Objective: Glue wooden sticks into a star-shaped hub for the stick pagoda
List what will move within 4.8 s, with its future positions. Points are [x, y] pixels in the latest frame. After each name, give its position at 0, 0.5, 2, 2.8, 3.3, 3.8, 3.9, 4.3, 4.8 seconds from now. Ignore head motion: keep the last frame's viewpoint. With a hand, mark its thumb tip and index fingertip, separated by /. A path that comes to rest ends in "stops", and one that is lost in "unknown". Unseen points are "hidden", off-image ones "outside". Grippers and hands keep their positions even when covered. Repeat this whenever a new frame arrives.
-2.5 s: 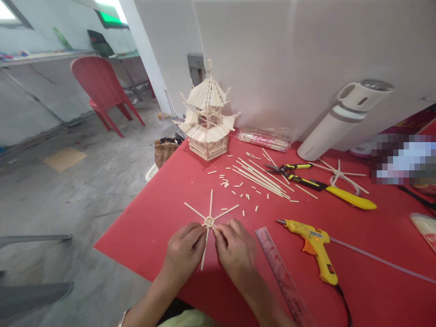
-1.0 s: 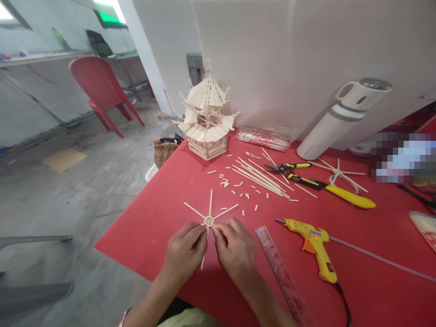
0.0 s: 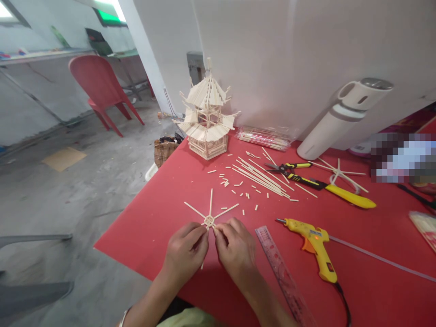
short wooden stick piece: [211, 227] [211, 228] [212, 227] [213, 226] [216, 225] [217, 223] [217, 223] [219, 226] [218, 254]
right hand: [220, 228]/[216, 232] [220, 228]/[216, 231] [221, 227]/[216, 231] [221, 228]/[216, 231] [223, 227]/[218, 230] [224, 224]/[220, 228] [224, 223]/[220, 228] [224, 228]/[221, 231] [229, 255]/[226, 258]

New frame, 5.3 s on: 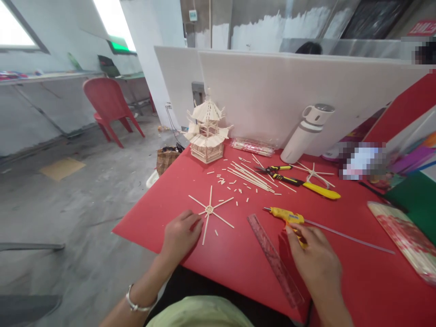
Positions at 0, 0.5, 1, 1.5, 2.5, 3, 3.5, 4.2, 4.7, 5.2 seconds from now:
six-spoke wooden stick star with ring hub: [209, 210] [209, 210] [208, 207] [215, 193] [243, 185] [243, 189] [243, 191] [244, 193] [245, 195] [240, 193]
yellow hot glue gun: [292, 221] [292, 222] [293, 222] [319, 216] [290, 203] [288, 205] [286, 205] [285, 205] [286, 204] [290, 205]
left hand: [199, 219]/[200, 222] [195, 218]/[196, 222] [193, 211]/[192, 217] [205, 203]/[200, 211] [242, 205]/[232, 212] [244, 210]/[235, 216] [246, 213]/[236, 217] [246, 215]/[239, 219] [247, 217]/[238, 219] [241, 215]/[234, 219]
right hand: [291, 230]/[291, 226] [301, 240]/[303, 235] [298, 238]/[296, 236] [309, 231]/[307, 232] [282, 211]/[297, 215] [284, 213]/[298, 211] [284, 215]/[294, 213] [281, 215]/[291, 212] [274, 212]/[293, 209] [271, 214]/[293, 216]

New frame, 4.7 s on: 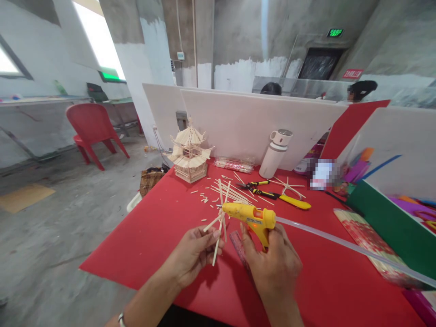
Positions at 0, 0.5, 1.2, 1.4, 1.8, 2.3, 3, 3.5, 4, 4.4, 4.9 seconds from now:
six-spoke wooden stick star with ring hub: [222, 213] [217, 211] [207, 204] [203, 203] [197, 205] [193, 212] [190, 221] [188, 220] stops
yellow hot glue gun: [258, 219] [261, 219] [265, 219] [270, 219] [292, 231] [285, 238] [275, 238] stops
short wooden stick piece: [198, 256] [198, 256] [198, 256] [198, 256] [198, 256] [198, 256] [198, 256] [198, 256] [198, 256] [198, 253] [199, 232]
left hand: [223, 234]/[217, 238] [217, 233]/[212, 238] [205, 229]/[201, 232] [202, 228]/[197, 230] [192, 222]/[188, 229] [177, 226]/[178, 232] [177, 233]/[177, 237] [174, 233]/[176, 237] stops
right hand: [247, 227]/[263, 223] [245, 229]/[265, 230] [247, 231]/[265, 235] [253, 229]/[267, 234] [278, 240]/[298, 238] [282, 247]/[289, 247] [244, 249]/[246, 248] [205, 239]/[209, 234] [203, 235]/[204, 235] [201, 246]/[203, 243] [201, 234]/[206, 231]

